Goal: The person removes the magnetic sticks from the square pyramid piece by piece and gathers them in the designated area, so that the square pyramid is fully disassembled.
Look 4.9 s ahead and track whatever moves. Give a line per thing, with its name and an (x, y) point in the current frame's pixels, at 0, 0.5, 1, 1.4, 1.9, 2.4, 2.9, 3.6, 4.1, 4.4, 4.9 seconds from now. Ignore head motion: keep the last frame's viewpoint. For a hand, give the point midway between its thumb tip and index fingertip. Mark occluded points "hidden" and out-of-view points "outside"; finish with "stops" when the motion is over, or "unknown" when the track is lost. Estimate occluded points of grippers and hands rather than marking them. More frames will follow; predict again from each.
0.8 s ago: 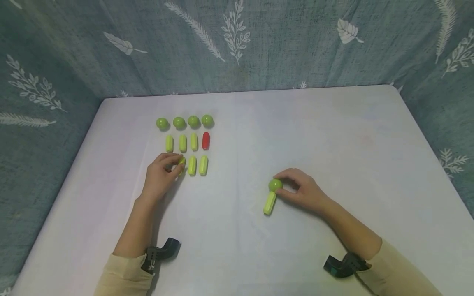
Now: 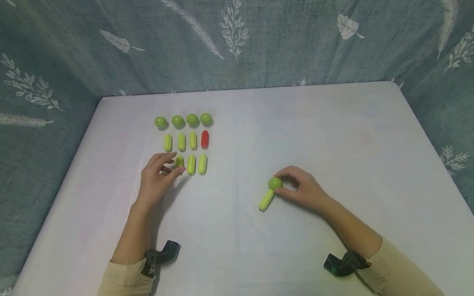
lime green magnetic stick: (267, 200) (264, 199) (257, 193) (257, 191) (255, 190) (241, 191) (212, 186) (165, 167) (170, 164) (170, 163) (165, 165)
green magnetic ball: (276, 183) (274, 184) (274, 185) (273, 187) (272, 188) (273, 186) (264, 173) (246, 145) (236, 133) (232, 127) (224, 121)
left hand: (177, 163) (223, 182) (257, 194) (257, 190) (256, 190) (243, 191) (215, 188) (167, 167) (165, 165) (163, 165) (158, 166)
right hand: (270, 185) (269, 184) (267, 186) (267, 188) (267, 188) (267, 185) (258, 173) (240, 145) (229, 133) (226, 128) (217, 121)

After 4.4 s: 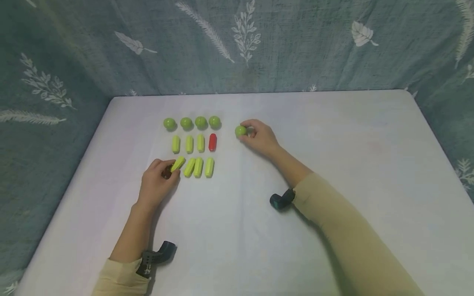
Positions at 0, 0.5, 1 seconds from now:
green magnetic ball: (241, 131) (233, 124) hidden
right hand: (234, 131) (226, 124) unknown

